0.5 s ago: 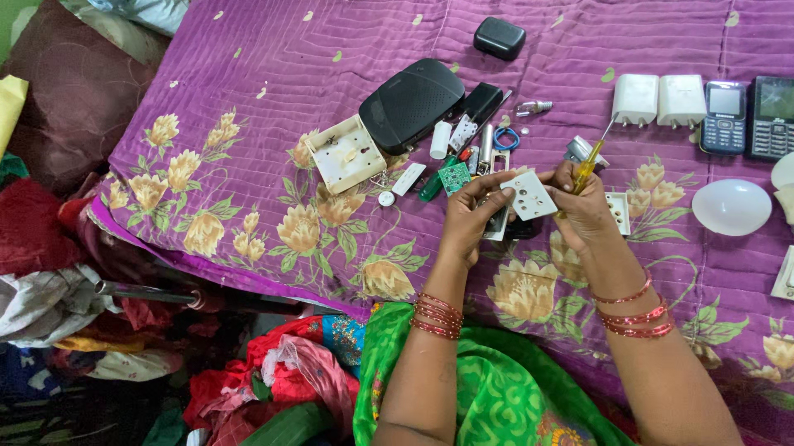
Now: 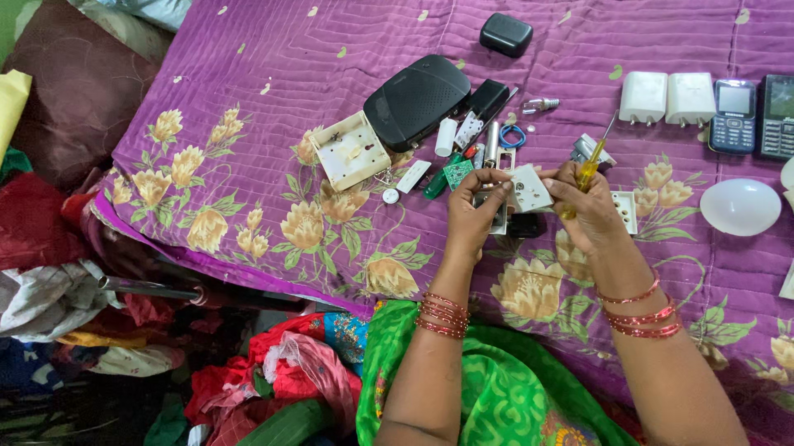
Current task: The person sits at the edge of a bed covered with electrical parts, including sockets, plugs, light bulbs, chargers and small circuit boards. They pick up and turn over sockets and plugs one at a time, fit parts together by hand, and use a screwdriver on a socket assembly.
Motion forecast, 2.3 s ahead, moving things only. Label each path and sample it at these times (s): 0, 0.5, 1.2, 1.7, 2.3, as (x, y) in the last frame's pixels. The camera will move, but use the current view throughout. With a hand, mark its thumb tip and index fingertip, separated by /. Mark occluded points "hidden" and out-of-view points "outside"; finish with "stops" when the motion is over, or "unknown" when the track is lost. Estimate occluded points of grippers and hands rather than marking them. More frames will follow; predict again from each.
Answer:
white square socket plate: (528, 188) (533, 189) (533, 187) (535, 188) (473, 166)
yellow-handled screwdriver: (591, 164) (594, 166) (597, 165) (592, 164) (625, 188)
white and black switch module: (496, 216) (504, 218) (501, 220) (500, 219) (461, 204)
left hand: (509, 184)/(506, 180) (523, 188)/(518, 176) (522, 190)/(517, 176) (512, 185)/(517, 173) (452, 174)/(452, 160)
right hand: (549, 184)/(570, 187) (547, 188)/(576, 193) (557, 180)/(572, 181) (557, 175)/(569, 180) (587, 173)/(584, 189)

